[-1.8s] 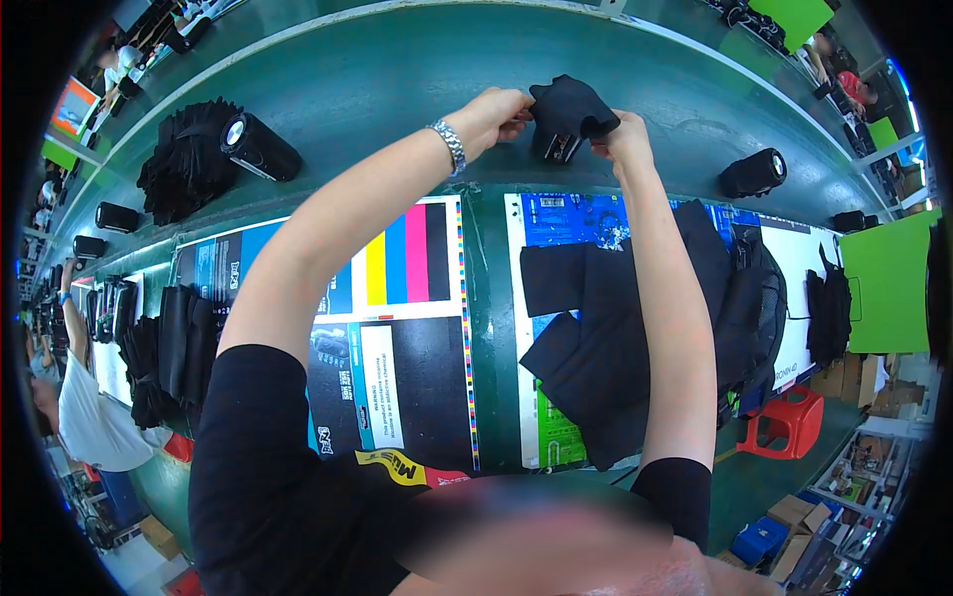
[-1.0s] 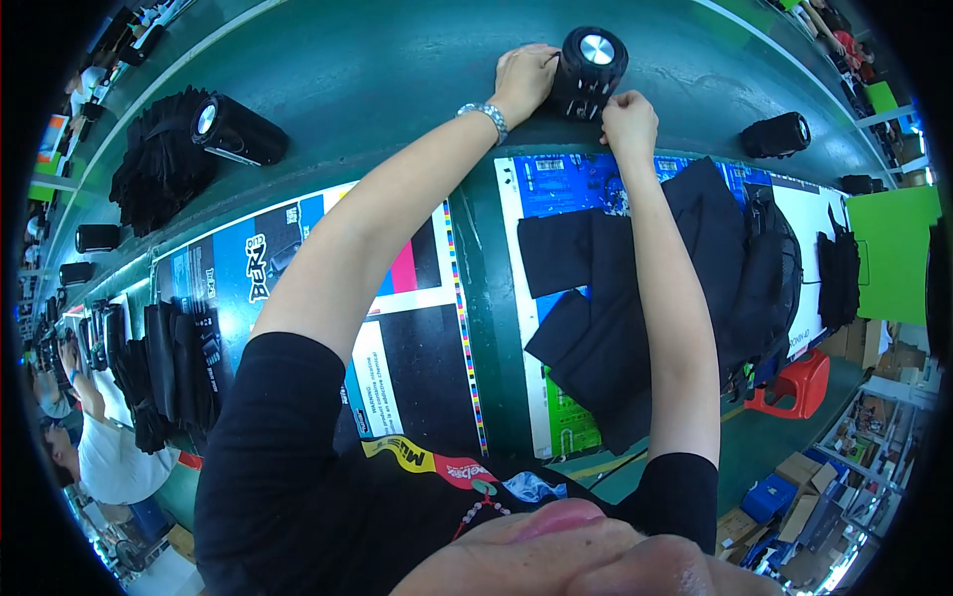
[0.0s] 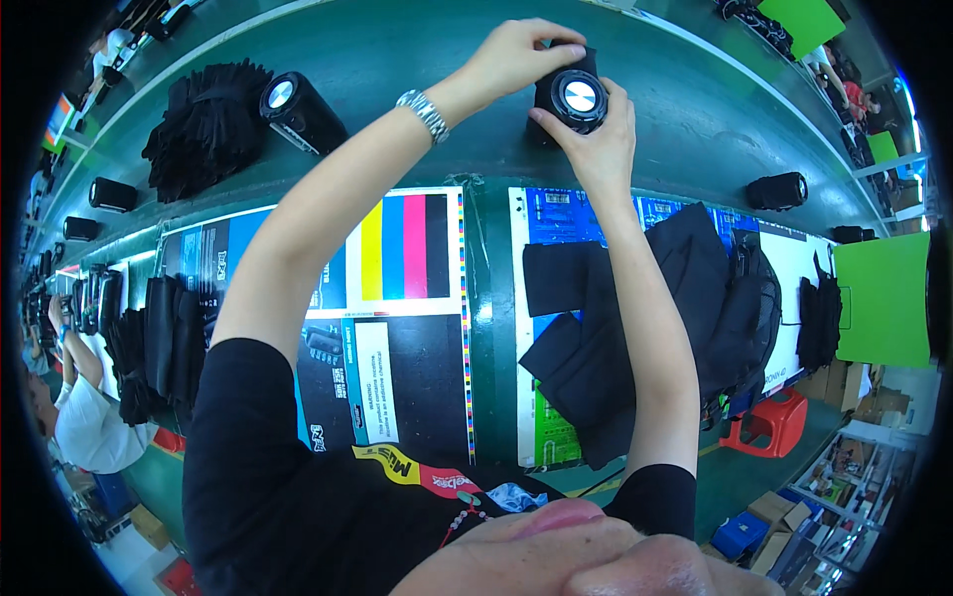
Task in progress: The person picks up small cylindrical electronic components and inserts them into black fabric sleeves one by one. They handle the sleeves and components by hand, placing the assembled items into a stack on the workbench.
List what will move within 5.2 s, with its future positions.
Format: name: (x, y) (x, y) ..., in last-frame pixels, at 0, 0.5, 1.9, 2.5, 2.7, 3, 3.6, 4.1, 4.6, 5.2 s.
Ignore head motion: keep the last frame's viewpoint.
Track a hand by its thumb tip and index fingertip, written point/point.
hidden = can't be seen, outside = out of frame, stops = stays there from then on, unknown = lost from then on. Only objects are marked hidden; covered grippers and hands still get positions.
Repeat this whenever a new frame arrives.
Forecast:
black cylindrical speaker: (572, 101) (573, 109) (719, 153) stops
black fabric sleeve: (566, 92) (582, 102) (715, 155) stops
black fabric sleeve: hidden hidden hidden hidden hidden hidden hidden hidden (369, 309) (428, 299)
tied bundle of black sleeves: (205, 131) (205, 131) (205, 131) (229, 143) (197, 175) (107, 250) (115, 341) stops
stack of flat black sleeves: (173, 340) (173, 340) (173, 340) (173, 340) (173, 340) (173, 340) (181, 343) (200, 347) (187, 336) (187, 336)
left hand: (577, 50)/(574, 41) (621, 59)/(602, 55) (332, 65)/(302, 25) (193, 101)/(191, 89) (145, 120)/(144, 110) unknown
right hand: (544, 109)/(603, 81) (571, 77)/(600, 75) (705, 105)/(690, 107) (536, 102)/(523, 89) (413, 151)/(401, 137) (296, 210)/(292, 205) (202, 388)/(174, 365) (245, 328)/(240, 322) (402, 256)/(395, 234) (462, 270)/(458, 255)

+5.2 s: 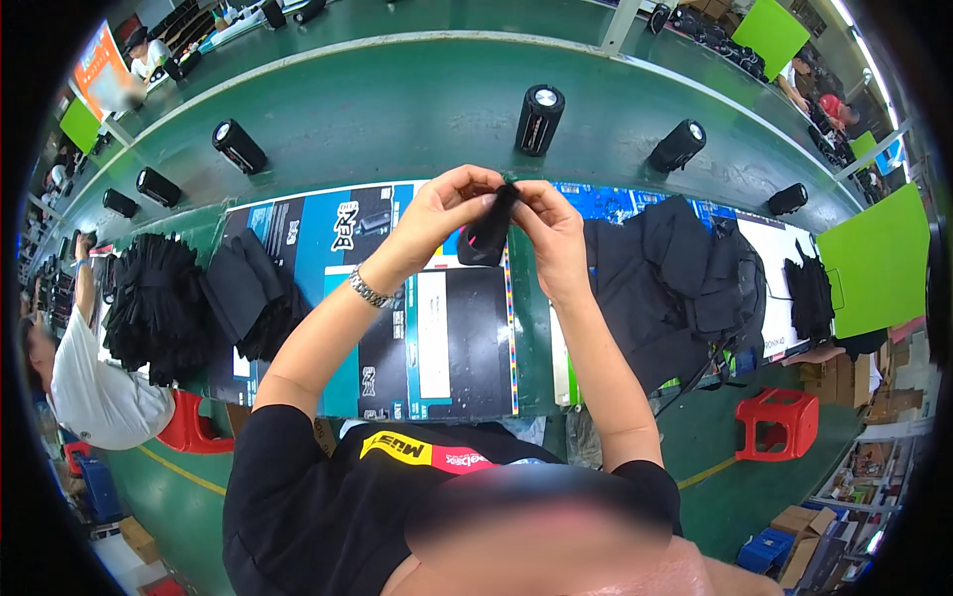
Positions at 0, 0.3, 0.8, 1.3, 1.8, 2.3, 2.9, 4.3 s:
black cylindrical speaker: (539, 119) (539, 119) (539, 119) (539, 119) (583, 133) (543, 94) (512, 101) (580, 104)
black fabric sleeve: (488, 223) (543, 162) (561, 93) (582, 108) (587, 130) (553, 86) (504, 96) (588, 92)
left hand: (487, 188)/(496, 176) (526, 142)/(527, 147) (527, 91)/(533, 96) (564, 88)/(567, 100) (553, 119)/(556, 116) (514, 71)/(552, 71) (492, 72)/(490, 68) (540, 47)/(548, 52)
right hand: (513, 201)/(510, 192) (564, 139)/(563, 137) (581, 97)/(578, 95) (579, 121)/(574, 121) (592, 137)/(589, 143) (590, 102)/(566, 107) (494, 102)/(535, 76) (622, 77)/(577, 82)

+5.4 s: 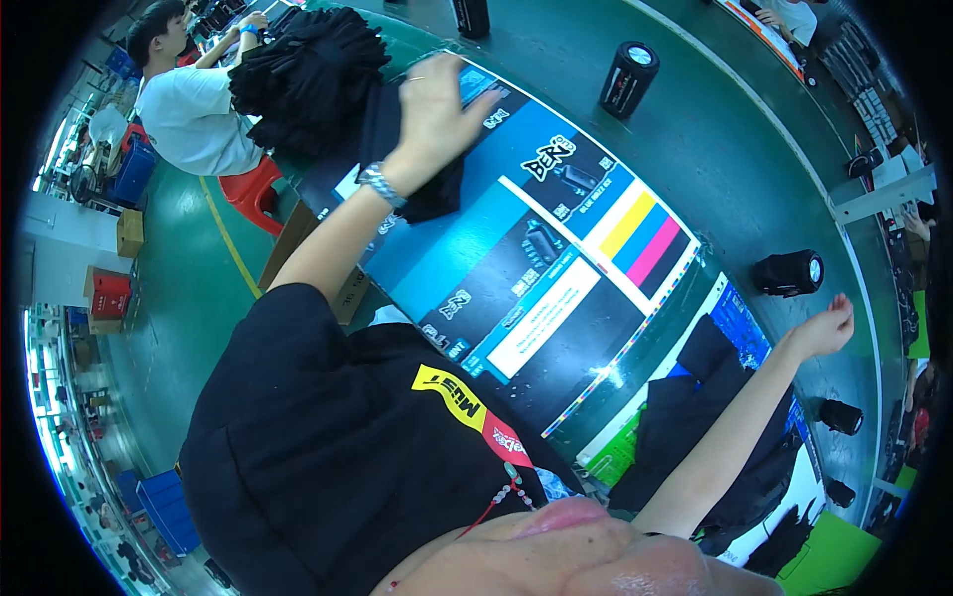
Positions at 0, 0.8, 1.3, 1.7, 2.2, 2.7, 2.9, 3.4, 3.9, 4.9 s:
black cylindrical speaker: (628, 79) (628, 79) (628, 79) (628, 79) (628, 79) (628, 79) (628, 79) (628, 79) (678, 128) (732, 196)
black fabric sleeve: hidden hidden hidden hidden (618, 261) (610, 234) (618, 203) (640, 264) (728, 166) (736, 192)
black fabric sleeve: hidden hidden hidden hidden hidden hidden (612, 287) (669, 325) (726, 237) (738, 256)
stack of flat black sleeves: (405, 156) (438, 129) stops
left hand: (495, 96)/(467, 61) (517, 95)/(542, 102) (579, 152)/(582, 159) (449, 101)/(464, 78) (629, 250)/(636, 234) (603, 184)/(621, 186) (605, 160)/(628, 161) (652, 218)/(661, 238) (723, 129)/(720, 126) (753, 170)/(751, 179)
right hand: (845, 300)/(838, 292) (560, 132)/(567, 122) (643, 233)/(646, 220) (653, 258)/(654, 240) (652, 240)/(651, 227) (662, 244)/(657, 225) (648, 246)/(642, 233) (686, 276)/(690, 267) (762, 172)/(765, 175) (762, 200)/(759, 207)

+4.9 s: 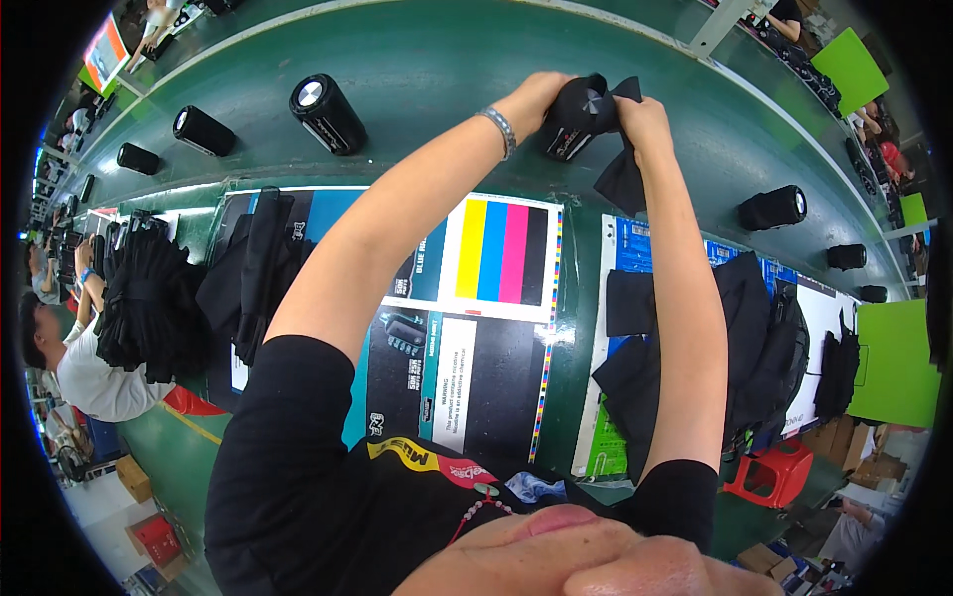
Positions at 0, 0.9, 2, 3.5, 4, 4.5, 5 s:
black cylindrical speaker: (573, 122) (579, 103) (669, 155) (682, 157) (781, 215) stops
black fabric sleeve: (578, 110) (642, 131) (704, 161) (680, 169) (776, 218) stops
black fabric sleeve: (621, 171) (588, 216) (613, 206) (694, 207) (727, 199) (501, 228) (443, 281)
left hand: (579, 78)/(584, 88) (513, 50)/(564, 48) (614, 66)/(598, 69) (639, 94)/(668, 122) (605, 89)/(615, 103) (475, 245)/(478, 226) (439, 236)/(444, 217)
right hand: (610, 101)/(613, 106) (613, 115)/(598, 123) (612, 121)/(647, 118) (684, 119)/(671, 126) (770, 156)/(775, 178) (500, 213)/(491, 215) (461, 262)/(460, 237)

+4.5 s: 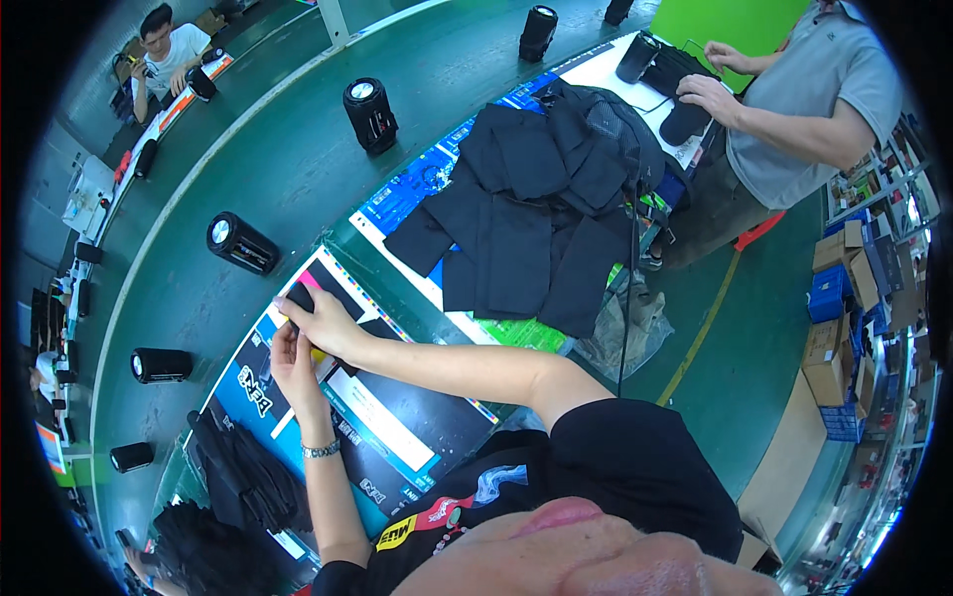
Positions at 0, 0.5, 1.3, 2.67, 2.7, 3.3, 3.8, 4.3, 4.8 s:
black fabric sleeve: (301, 302) (312, 362) (335, 369) (317, 146) (315, 146) (325, 152) (344, 165) (369, 153) (324, 119)
black fabric sleeve: hidden hidden hidden hidden hidden (377, 176) (384, 188) (407, 186) (353, 185)
left hand: (300, 327)/(295, 315) (281, 345)/(276, 332) (282, 353)/(293, 335) (272, 158)/(276, 159) (271, 156)/(278, 157) (290, 154)/(296, 167) (312, 153)/(323, 157) (301, 137)/(319, 131) (250, 179)/(278, 151)
right hand: (279, 298)/(290, 302) (296, 346)/(288, 332) (294, 324)/(291, 330) (309, 121)/(312, 130) (309, 121)/(310, 132) (331, 139)/(342, 148) (350, 146)/(355, 156) (379, 148)/(385, 157) (318, 122)/(327, 119)

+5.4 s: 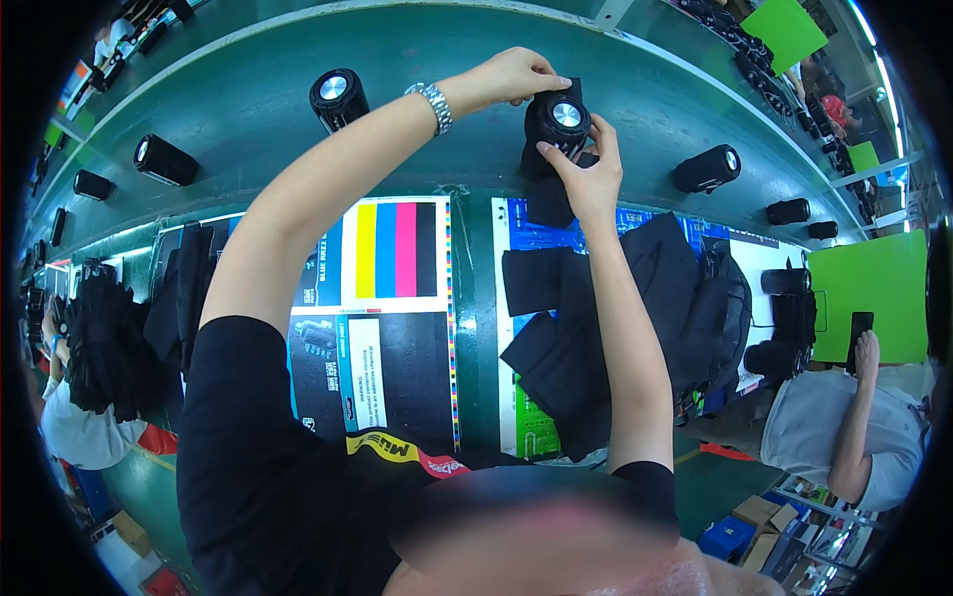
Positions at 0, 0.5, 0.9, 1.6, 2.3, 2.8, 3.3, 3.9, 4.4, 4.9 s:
black fabric sleeve: (554, 119) (561, 133) (566, 140) (571, 106) (598, 115) (612, 129) (638, 151) (653, 159) hidden hidden
black fabric sleeve: (548, 200) (567, 212) (577, 209) (594, 209) (621, 189) (637, 177) (617, 185) (571, 202) (461, 226) (457, 287)
left hand: (567, 88)/(551, 87) (584, 97)/(575, 87) (606, 106)/(594, 99) (594, 101)/(577, 87) (620, 125)/(611, 108) (604, 49)/(622, 73) (617, 97)/(632, 126) (581, 182)/(582, 185) (428, 224)/(446, 196) (444, 254)/(458, 237)
right hand: (542, 145)/(585, 116) (553, 141)/(577, 133) (560, 149)/(576, 141) (567, 143)/(602, 129) (589, 128)/(624, 130) (657, 111)/(647, 120) (662, 136)/(648, 138) (665, 161)/(612, 155) (476, 246)/(481, 225) (489, 276)/(484, 263)

